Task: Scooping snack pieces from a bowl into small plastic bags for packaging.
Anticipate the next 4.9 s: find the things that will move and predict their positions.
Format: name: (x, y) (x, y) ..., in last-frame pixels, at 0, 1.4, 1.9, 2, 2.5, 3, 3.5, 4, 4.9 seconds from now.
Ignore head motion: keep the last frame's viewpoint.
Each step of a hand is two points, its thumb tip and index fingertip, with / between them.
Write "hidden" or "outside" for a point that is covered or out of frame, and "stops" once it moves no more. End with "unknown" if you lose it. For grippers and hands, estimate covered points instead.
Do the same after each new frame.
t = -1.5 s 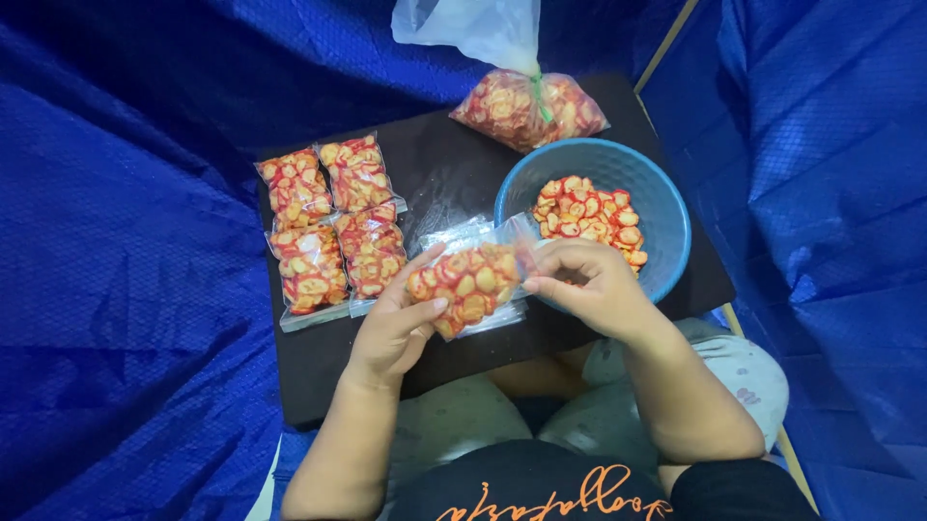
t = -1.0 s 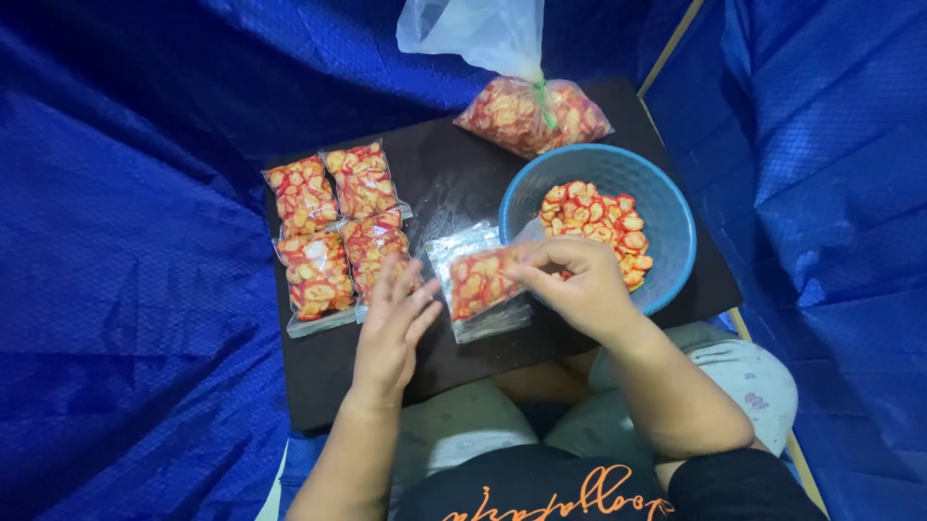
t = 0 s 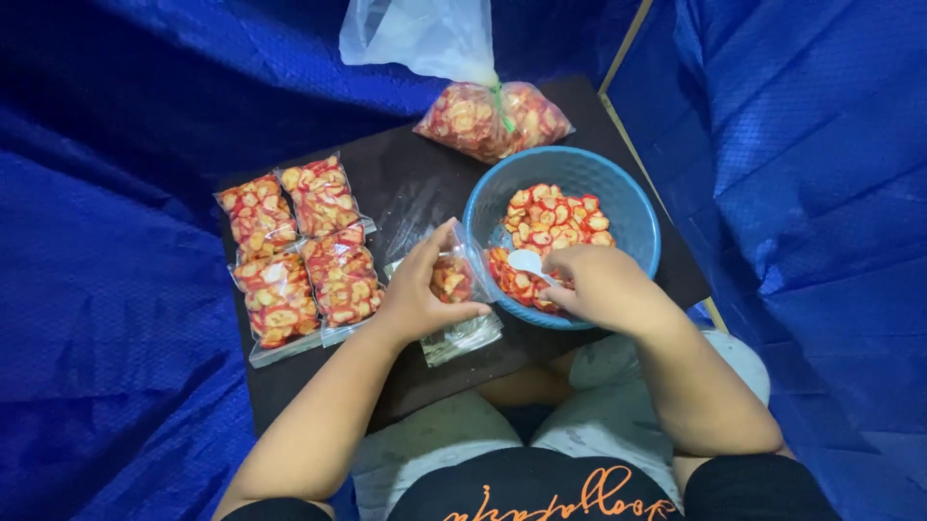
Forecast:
white plastic spoon: (539, 271) (543, 236) (534, 211) (538, 219) (541, 245) (550, 230) (535, 220) (540, 251) (551, 237)
right hand: (552, 290)/(549, 275) (582, 243)/(564, 237) (573, 223)/(552, 208) (570, 225)/(550, 213) (577, 249)/(560, 242) (592, 235)/(576, 229) (569, 236)/(553, 218) (572, 248)/(558, 246) (574, 243)/(570, 238)

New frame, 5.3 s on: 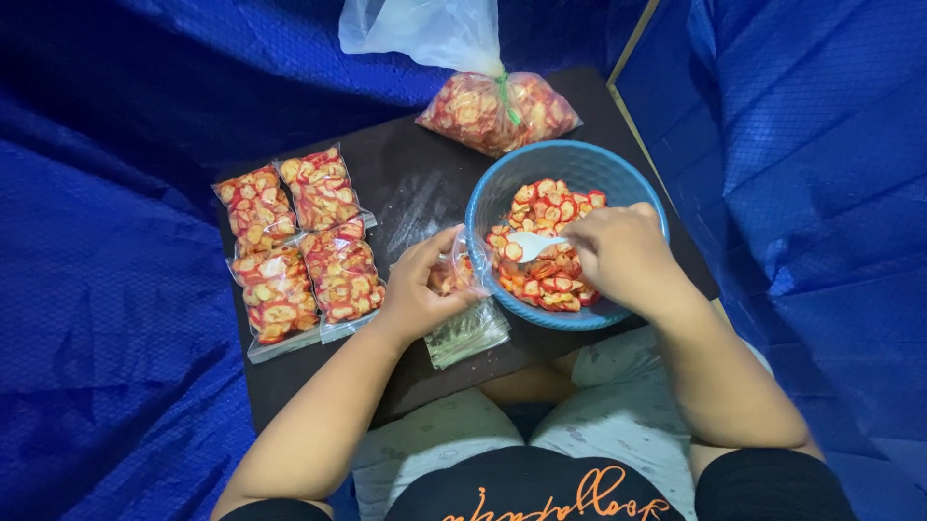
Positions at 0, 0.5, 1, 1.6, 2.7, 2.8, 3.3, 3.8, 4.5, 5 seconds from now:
right hand: (584, 242)/(567, 240) (590, 228)/(582, 225) (579, 247)/(567, 248) (587, 232)/(580, 224) (574, 242)/(566, 228) (567, 249)/(559, 248) (579, 235)/(568, 233) (581, 242)/(573, 236) (591, 258)/(564, 243) (602, 256)/(581, 240)

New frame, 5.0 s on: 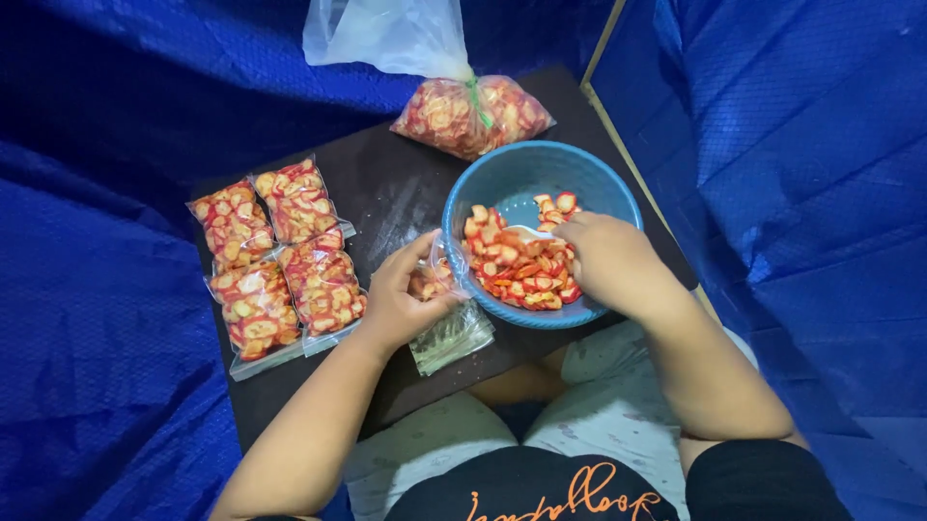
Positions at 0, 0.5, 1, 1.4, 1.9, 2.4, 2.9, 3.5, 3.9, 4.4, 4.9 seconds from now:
white plastic spoon: (543, 234) (592, 259) (534, 244) (549, 245) (530, 258) (514, 231) (487, 251) (540, 244) (527, 253) (517, 223) (532, 268)
right hand: (581, 254)/(561, 239) (613, 250)/(619, 257) (583, 259)/(556, 241) (598, 252)/(582, 246) (567, 266)/(554, 257) (570, 244)/(546, 232) (538, 265)/(518, 250) (577, 256)/(563, 245) (565, 268)/(552, 253) (572, 243)/(551, 225) (584, 281)/(563, 263)

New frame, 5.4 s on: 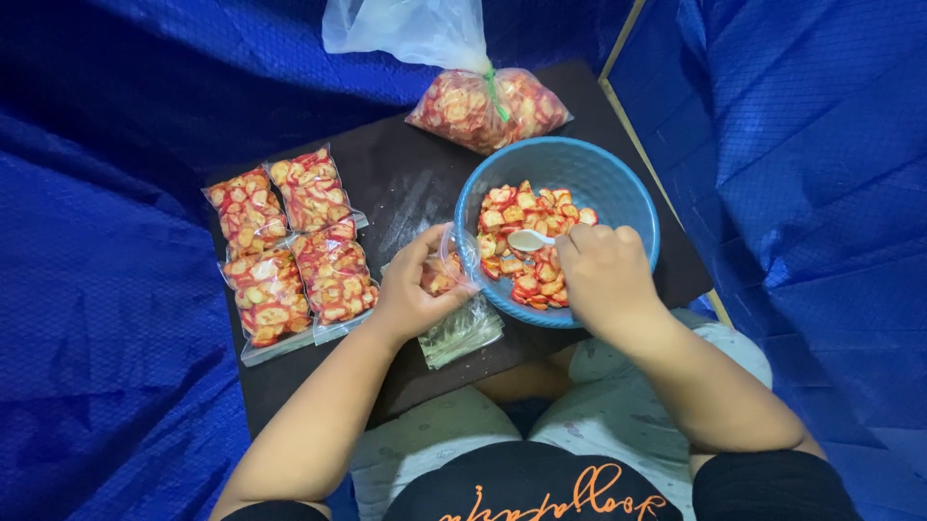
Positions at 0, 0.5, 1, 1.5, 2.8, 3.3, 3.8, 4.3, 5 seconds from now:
white plastic spoon: (545, 240) (539, 260) (544, 245) (522, 235) (555, 245) (559, 270) (559, 270) (550, 264) (552, 239)
right hand: (569, 254)/(559, 240) (571, 268)/(564, 260) (586, 248)/(578, 242) (571, 242)/(558, 238) (590, 257)/(579, 250) (503, 350)/(482, 335) (496, 342)/(487, 336) (577, 282)/(577, 268) (562, 243)/(566, 249)

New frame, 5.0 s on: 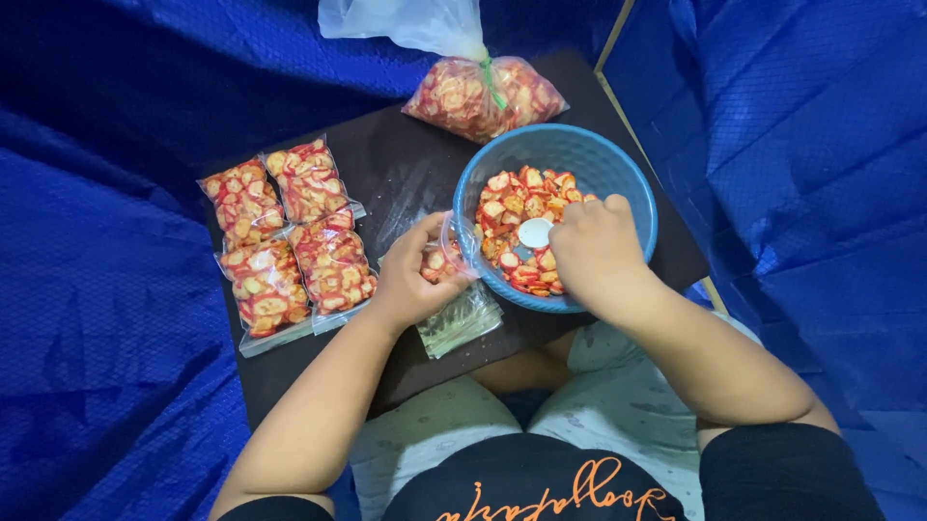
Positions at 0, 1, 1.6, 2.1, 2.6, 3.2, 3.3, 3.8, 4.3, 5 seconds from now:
white plastic spoon: (549, 232) (509, 212) (516, 211) (527, 216) (512, 237) (538, 228) (534, 228) (520, 225) (551, 214) (526, 240)
right hand: (559, 236)/(563, 241) (559, 231)/(530, 210) (565, 238)/(548, 216) (575, 236)/(554, 222) (559, 253)/(540, 239) (576, 248)/(563, 232) (572, 251)/(556, 234) (566, 253)/(546, 232) (596, 237)/(583, 221) (556, 254)/(552, 245)

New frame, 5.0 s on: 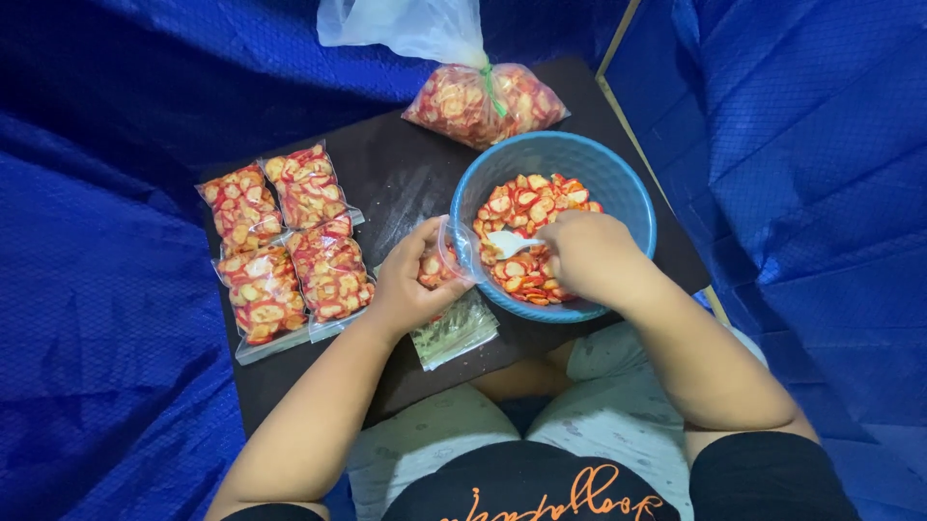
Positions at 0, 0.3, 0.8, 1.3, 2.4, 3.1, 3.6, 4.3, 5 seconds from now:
white plastic spoon: (527, 243) (534, 238) (518, 224) (542, 250) (537, 223) (507, 235) (525, 229) (519, 238) (521, 224)
right hand: (557, 257)/(553, 248) (565, 245)/(556, 244) (568, 239)/(552, 227) (570, 266)/(570, 254) (573, 237)/(566, 226) (558, 255)/(539, 236) (562, 248)/(550, 232) (549, 257)/(547, 249) (575, 241)/(560, 235)

